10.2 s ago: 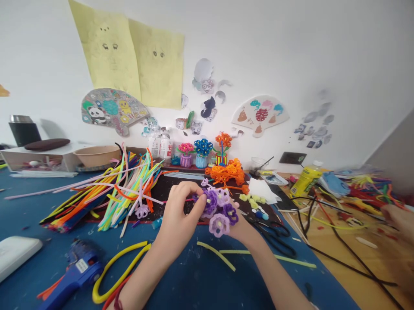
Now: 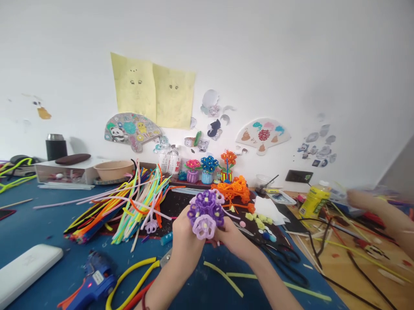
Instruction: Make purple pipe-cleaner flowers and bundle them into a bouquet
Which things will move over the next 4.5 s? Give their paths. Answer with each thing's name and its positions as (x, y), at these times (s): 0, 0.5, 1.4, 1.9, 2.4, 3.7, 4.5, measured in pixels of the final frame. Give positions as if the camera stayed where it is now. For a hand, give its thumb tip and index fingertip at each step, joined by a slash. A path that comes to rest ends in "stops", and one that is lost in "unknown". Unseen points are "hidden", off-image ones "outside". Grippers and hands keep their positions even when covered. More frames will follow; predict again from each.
bunch of purple pipe-cleaner flowers: (207, 208) (207, 211) (203, 211) (206, 222) (199, 218) (208, 205) (235, 198)
lilac pipe-cleaner flower: (204, 226) (220, 227) (193, 228) (207, 243) (192, 238) (192, 204) (184, 215)
left hand: (206, 221)/(209, 222) (199, 217)/(204, 218) (210, 219)/(214, 225) (199, 226)/(200, 233) (204, 209)/(204, 208) (214, 217)/(205, 238) (208, 217)/(206, 230)
right hand: (207, 229)/(208, 238) (215, 213)/(213, 208) (228, 203)/(222, 201) (226, 207)/(218, 206) (222, 213)/(214, 206) (214, 215)/(212, 226) (230, 200)/(226, 204)

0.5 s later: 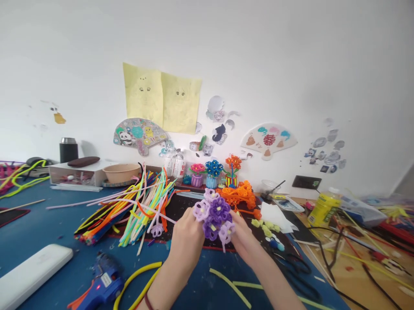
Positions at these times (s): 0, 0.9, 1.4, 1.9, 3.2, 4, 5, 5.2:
bunch of purple pipe-cleaner flowers: (213, 214) (210, 214) (213, 226) (206, 222) (215, 208) (242, 203) (223, 230) (220, 231)
lilac pipe-cleaner flower: (226, 232) (199, 232) (213, 247) (198, 241) (198, 207) (190, 218) (162, 248) (162, 248)
left hand: (205, 221)/(211, 222) (216, 223)/(220, 229) (205, 229)/(206, 237) (210, 213)/(210, 212) (221, 221)/(212, 242) (215, 221)/(212, 234) (223, 241)/(219, 249) (197, 233)/(191, 234)
right hand: (221, 217)/(219, 212) (235, 207)/(228, 205) (233, 211)/(224, 210) (229, 217)/(220, 210) (221, 219)/(218, 230) (236, 204)/(233, 208) (215, 219)/(217, 233) (222, 216)/(218, 228)

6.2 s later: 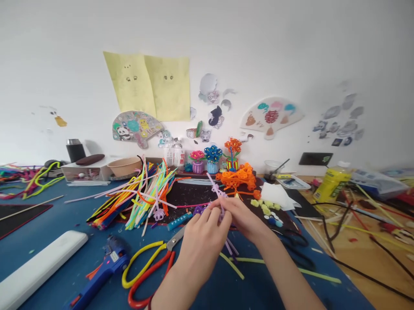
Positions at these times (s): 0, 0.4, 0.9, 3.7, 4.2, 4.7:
lilac pipe-cleaner flower: (221, 195) (228, 211) (219, 196) (212, 205) (211, 209) (216, 190)
left hand: (220, 223)/(227, 215) (161, 244)/(167, 234) (216, 206)/(211, 201) unknown
right hand: (217, 196)/(210, 211) (224, 192)/(212, 200) (206, 208)/(203, 216) (212, 201)/(208, 200) (209, 206)/(204, 203) (214, 195)/(211, 192)

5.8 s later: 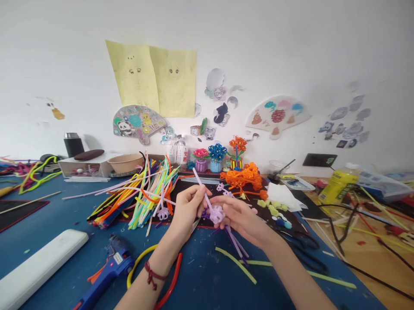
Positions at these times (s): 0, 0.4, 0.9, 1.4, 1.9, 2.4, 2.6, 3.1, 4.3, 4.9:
bunch of purple pipe-cleaner flowers: (229, 231) (229, 231) (229, 231) (229, 231) (229, 231) (229, 231) (229, 231) (227, 216) (234, 213) (234, 213)
lilac pipe-cleaner flower: (217, 214) (212, 216) (231, 188) (238, 189) (239, 189) (235, 192) (234, 191) (226, 214) (222, 227) (222, 227)
red and yellow scissors: (158, 263) (158, 263) (172, 250) (173, 252) (179, 239) (169, 256) (174, 254) (195, 248) (210, 264) (189, 251)
left hand: (208, 187)/(211, 197) (204, 184)/(210, 188) (159, 253)/(162, 248) (154, 268)/(166, 257) (161, 258)/(167, 239) (179, 248)/(178, 239) (190, 249)/(190, 235) (197, 244)/(201, 235) (212, 255)/(215, 259) (184, 245)/(199, 243)
right hand: (221, 208)/(211, 204) (219, 213)/(208, 206) (235, 192)/(235, 183) (241, 189)/(240, 185) (243, 189)/(242, 183) (240, 192)/(238, 186) (239, 193)/(236, 188) (221, 218)/(218, 213) (209, 232)/(205, 225) (255, 183)/(255, 188)

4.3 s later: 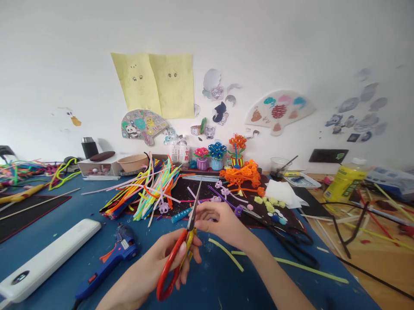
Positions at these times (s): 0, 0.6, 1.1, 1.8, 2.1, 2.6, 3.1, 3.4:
red and yellow scissors: (184, 245) (165, 233) (158, 225) (173, 232) (168, 228) (172, 233) (171, 233) (166, 228)
left hand: (194, 241)/(200, 246) (170, 232)/(186, 231) (161, 222)/(181, 223) (181, 230)/(194, 226) (173, 224)/(191, 228) (178, 232)/(192, 229) (178, 232)/(193, 232) (171, 229)/(190, 233)
right hand: (194, 222)/(193, 216) (242, 179)/(242, 184) (199, 211)/(202, 218) (179, 236)/(194, 258) (183, 231)/(183, 234) (180, 233)/(188, 264) (178, 239)/(188, 251) (187, 226)/(186, 235)

